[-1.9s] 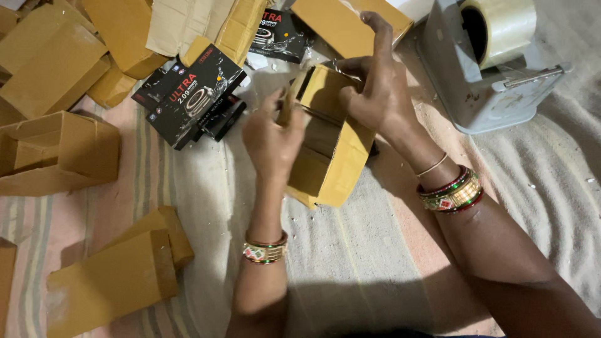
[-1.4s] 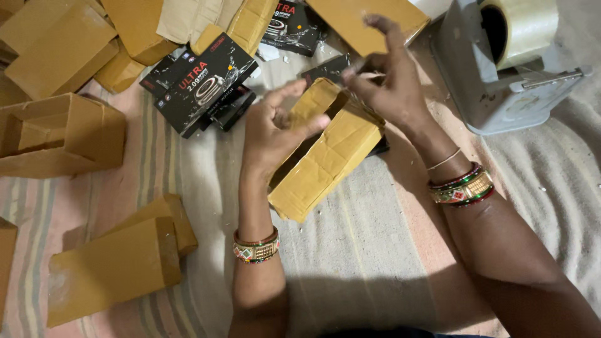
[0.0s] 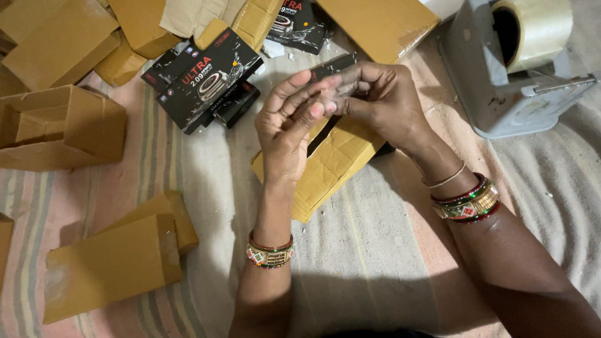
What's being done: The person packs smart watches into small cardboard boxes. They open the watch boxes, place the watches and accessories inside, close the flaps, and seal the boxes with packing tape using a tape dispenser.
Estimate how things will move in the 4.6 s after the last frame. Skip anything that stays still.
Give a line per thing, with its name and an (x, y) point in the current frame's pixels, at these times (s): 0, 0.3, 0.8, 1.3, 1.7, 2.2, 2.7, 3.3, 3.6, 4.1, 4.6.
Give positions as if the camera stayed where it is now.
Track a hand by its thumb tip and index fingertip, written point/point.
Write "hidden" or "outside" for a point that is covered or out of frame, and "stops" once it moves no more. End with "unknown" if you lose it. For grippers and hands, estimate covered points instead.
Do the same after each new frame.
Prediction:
worn yellow-brown cardboard box: (321, 153) (321, 153) (321, 153) (321, 153) (321, 153) (321, 153) (325, 149) (324, 131) (320, 120) (326, 108) (341, 109)
scrap of clear tape: (327, 96) (321, 96) (323, 90) (333, 109) (312, 102) (374, 96) (423, 92) (421, 110) hidden hidden hidden
left hand: (318, 105)/(307, 75) (301, 112)/(289, 73) (326, 106)/(308, 87) (325, 116)/(322, 104) (305, 103)/(301, 94) (301, 117)/(283, 89) (310, 151)/(290, 107) (296, 132)/(278, 91) (312, 126)/(290, 106) (324, 127)/(328, 115) (344, 122)/(329, 141)
right hand: (330, 105)/(327, 88) (329, 98)/(331, 90) (337, 90)/(333, 84) (343, 104)/(333, 96) (360, 75)/(376, 37) (403, 97)/(417, 86) (423, 111)/(424, 91) (440, 84)/(443, 82) (348, 150)/(338, 117) (359, 135)/(359, 111) (394, 88)/(407, 77)

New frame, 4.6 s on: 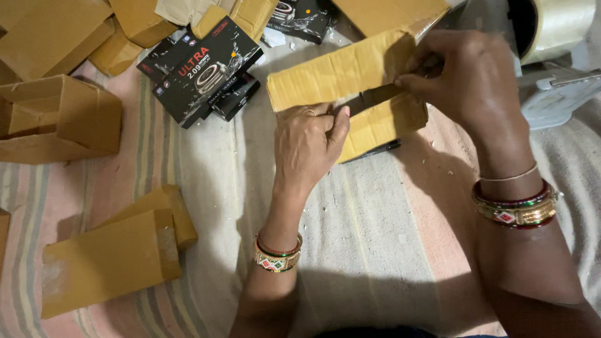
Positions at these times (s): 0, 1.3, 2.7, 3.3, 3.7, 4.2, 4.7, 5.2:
worn yellow-brown cardboard box: (349, 96) (303, 74) (327, 66) (311, 68) (323, 87) (341, 95) (362, 100) (373, 141)
left hand: (349, 111)/(334, 131) (324, 105)/(246, 63) (310, 116)/(273, 65) (294, 95)/(238, 78) (290, 113)/(257, 74) (305, 104)/(252, 62) (310, 130)/(276, 77) (310, 134)/(300, 122)
right hand: (402, 74)/(417, 63) (356, 79)/(358, 86) (353, 116)/(347, 79) (327, 146)/(308, 120) (354, 111)/(359, 63) (331, 141)/(327, 94) (350, 154)/(345, 94) (340, 161)/(338, 120)

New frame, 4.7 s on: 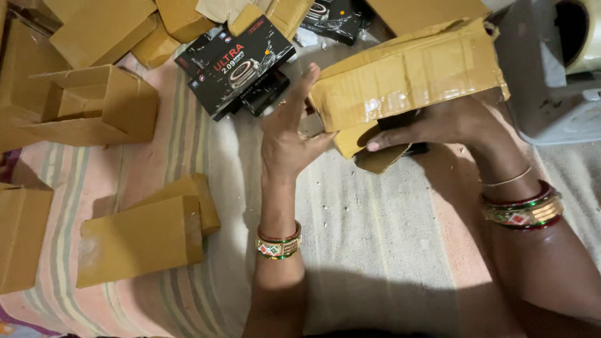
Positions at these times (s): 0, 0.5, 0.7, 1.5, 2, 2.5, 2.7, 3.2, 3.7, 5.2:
worn yellow-brown cardboard box: (399, 94) (402, 137) (404, 131) (385, 109) (379, 95) (365, 97) (355, 100) (328, 64) (362, 75) (356, 98)
left hand: (338, 123)/(311, 65) (337, 127)/(327, 114) (347, 122)/(331, 83) (348, 108)/(323, 68) (344, 100)/(320, 69) (322, 95)/(305, 73) (313, 89)/(297, 75) (300, 86)/(259, 68) (319, 82)/(290, 59) (325, 93)/(298, 71)
right hand: (378, 149)/(377, 88) (366, 156)/(367, 115) (362, 143)/(359, 104) (387, 119)/(395, 99) (416, 91)/(444, 32) (393, 84)/(441, 15) (396, 91)/(433, 30) (383, 68)/(436, 7) (427, 61)/(435, 24) (366, 92)/(423, 24)

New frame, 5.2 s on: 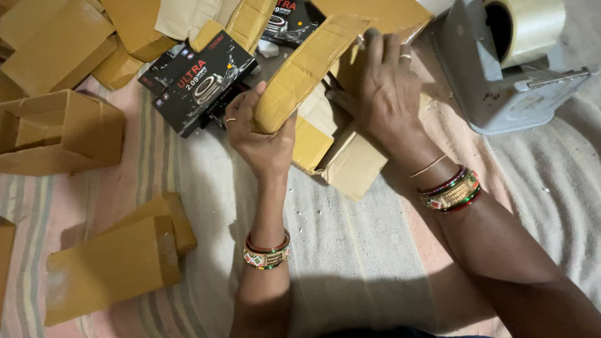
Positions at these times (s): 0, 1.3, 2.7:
worn yellow-brown cardboard box: (321, 108) (321, 110) (271, 94)
left hand: (292, 105)/(263, 87) (279, 106)/(254, 85) (232, 92)/(208, 77)
right hand: (331, 101)/(373, 36) (355, 99)/(365, 69) outside

